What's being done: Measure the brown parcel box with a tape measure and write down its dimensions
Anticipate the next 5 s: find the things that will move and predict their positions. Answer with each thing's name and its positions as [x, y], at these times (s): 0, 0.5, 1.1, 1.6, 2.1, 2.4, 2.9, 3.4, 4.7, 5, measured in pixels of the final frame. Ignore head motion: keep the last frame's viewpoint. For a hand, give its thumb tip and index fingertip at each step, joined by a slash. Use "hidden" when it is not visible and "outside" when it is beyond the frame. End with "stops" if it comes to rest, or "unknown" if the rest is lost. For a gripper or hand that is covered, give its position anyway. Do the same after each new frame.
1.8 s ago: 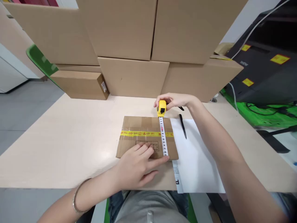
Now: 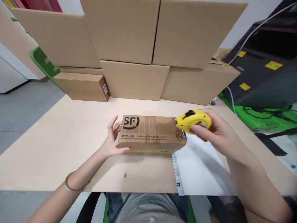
brown SF parcel box with yellow tape: [152, 133] [150, 137] [153, 135] [152, 135] [152, 139] [151, 139] [144, 138] [146, 136] stops
yellow tape measure: [194, 121] [127, 122] [198, 126] [203, 125] [136, 124] [133, 118] [149, 136] [150, 137] [150, 132] [150, 132]
black pen: [185, 127] [185, 127] [185, 127] [185, 127] [185, 127] [185, 127] [185, 127] [185, 127] [190, 120] [188, 120]
left hand: [131, 149]/[117, 116] [130, 153]/[112, 118] [129, 152]/[125, 125] [128, 151]/[125, 126] [129, 154]/[115, 121] [127, 146]/[121, 118] [128, 123]/[128, 118] [130, 121]/[130, 118] [131, 119]/[133, 118] [131, 118]/[133, 119]
right hand: [189, 125]/[188, 118] [123, 130]/[122, 120] [193, 134]/[189, 123] [197, 132]/[194, 124] [135, 130]/[134, 120] [132, 124]/[130, 113] [146, 137]/[146, 126] [158, 126]/[159, 126] [169, 126]/[176, 128] [170, 128]/[177, 129]

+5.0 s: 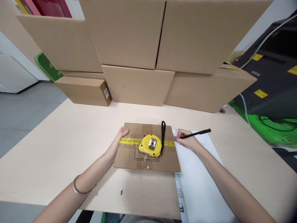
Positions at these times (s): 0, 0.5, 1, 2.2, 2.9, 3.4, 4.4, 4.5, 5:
yellow tape measure: [150, 146] [150, 146] [150, 146] [150, 146] [150, 146] [150, 146] [151, 146] [151, 144] [131, 134]
black pen: [195, 134] [196, 134] [194, 134] [195, 133] [195, 133] [184, 134] hidden hidden [179, 143]
left hand: [131, 129]/[133, 128] [130, 130]/[132, 129] [130, 130]/[134, 131] [130, 130]/[132, 129] [130, 130]/[133, 129] [130, 130]/[133, 129] [118, 128]/[130, 129] [118, 129]/[130, 130] [115, 128]/[131, 129]
right hand: [173, 138]/[181, 140] [173, 138]/[181, 140] [173, 140]/[181, 141] [174, 139]/[181, 140] [176, 139]/[181, 140] [182, 140]/[191, 150] [154, 144]/[155, 132] [146, 149]/[150, 136] [126, 140]/[128, 124]

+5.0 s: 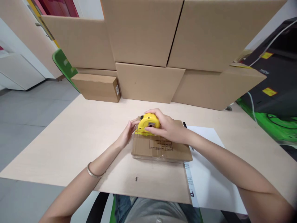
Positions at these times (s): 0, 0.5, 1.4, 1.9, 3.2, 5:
yellow tape measure: [148, 124] [151, 126] [202, 132] [146, 125] [177, 115] [194, 130]
left hand: [131, 120]/[143, 121] [138, 126]/[142, 123] [138, 127]/[143, 124] [131, 121]/[142, 121] [172, 171]/[183, 160] [140, 120]/[144, 121]
right hand: [144, 128]/[144, 116] [150, 133]/[147, 122] [199, 138]/[195, 129] [148, 130]/[139, 126] [178, 118]/[170, 116] [193, 129]/[191, 131]

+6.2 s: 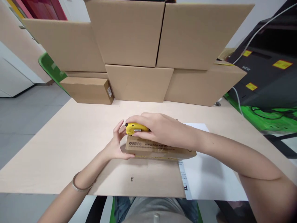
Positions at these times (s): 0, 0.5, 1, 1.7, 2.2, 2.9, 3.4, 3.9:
brown SF parcel box with yellow tape: [159, 142] [160, 139] [159, 139] [159, 140] [156, 141] [152, 146] stops
yellow tape measure: [136, 129] [171, 129] [209, 134] [165, 125] [138, 117] [154, 143] stops
left hand: [135, 157]/[122, 121] [134, 156]/[133, 128] [133, 155]/[132, 128] [133, 155]/[131, 126] [133, 147]/[122, 115] [133, 128]/[134, 128] unknown
right hand: [135, 134]/[125, 130] [169, 135]/[160, 125] [211, 140]/[202, 130] [164, 131]/[155, 122] [138, 121]/[128, 114] [152, 140]/[154, 138] [168, 123]/[171, 127] [184, 131]/[185, 137]

